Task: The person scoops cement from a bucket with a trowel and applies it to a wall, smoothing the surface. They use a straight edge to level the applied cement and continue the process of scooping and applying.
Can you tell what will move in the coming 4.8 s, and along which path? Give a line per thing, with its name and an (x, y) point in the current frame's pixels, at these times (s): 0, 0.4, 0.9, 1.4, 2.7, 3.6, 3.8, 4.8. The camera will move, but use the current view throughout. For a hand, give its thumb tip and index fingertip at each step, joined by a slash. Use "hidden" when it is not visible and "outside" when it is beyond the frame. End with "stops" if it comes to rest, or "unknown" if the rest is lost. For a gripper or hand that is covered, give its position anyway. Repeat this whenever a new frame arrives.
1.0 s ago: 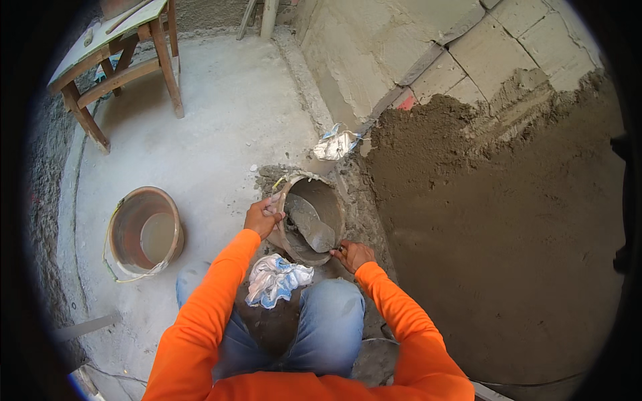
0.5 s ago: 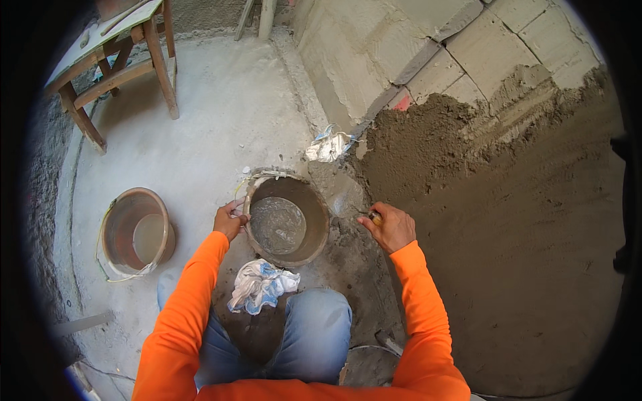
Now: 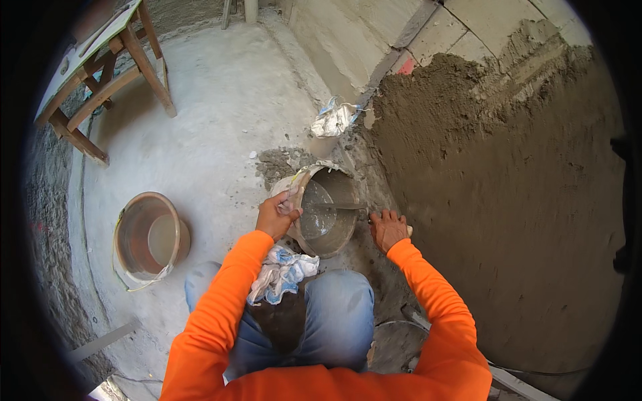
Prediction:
cement-coated bucket: (321, 210) (322, 216) (316, 203) (324, 214) (286, 204) (285, 202) (285, 202) (321, 199)
trowel with wooden handle: (353, 209) (330, 230) (335, 221) (327, 223) (366, 139) (382, 149) (381, 145) (327, 212)
left hand: (300, 211)/(296, 191) (313, 218)/(308, 198) (285, 204)/(280, 183) (308, 219)/(304, 202) (241, 209)/(235, 196) (241, 207)/(233, 195) (240, 207)/(234, 196) (298, 200)/(290, 187)
right hand: (373, 227)/(374, 219) (342, 241)/(342, 232) (355, 233)/(355, 223) (341, 235)/(338, 225) (355, 155)/(363, 156) (379, 150)/(381, 154) (377, 152)/(381, 158) (337, 233)/(342, 222)

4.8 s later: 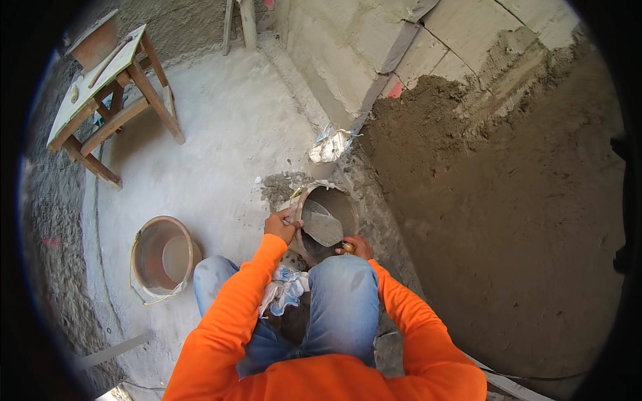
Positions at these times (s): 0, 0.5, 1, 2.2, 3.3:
cement-coated bucket: (321, 221) (296, 221) stops
trowel with wooden handle: (328, 232) (379, 162) (390, 137) (336, 212) (329, 227)
left hand: (299, 222)/(292, 210) (258, 218)/(253, 207) (258, 217)/(252, 208) (262, 213)/(258, 204) (261, 217)/(255, 208)
right hand: (338, 251)/(342, 240) (372, 183)/(378, 181) (386, 142)/(388, 152) (350, 224)/(355, 229) (346, 242)/(353, 247)

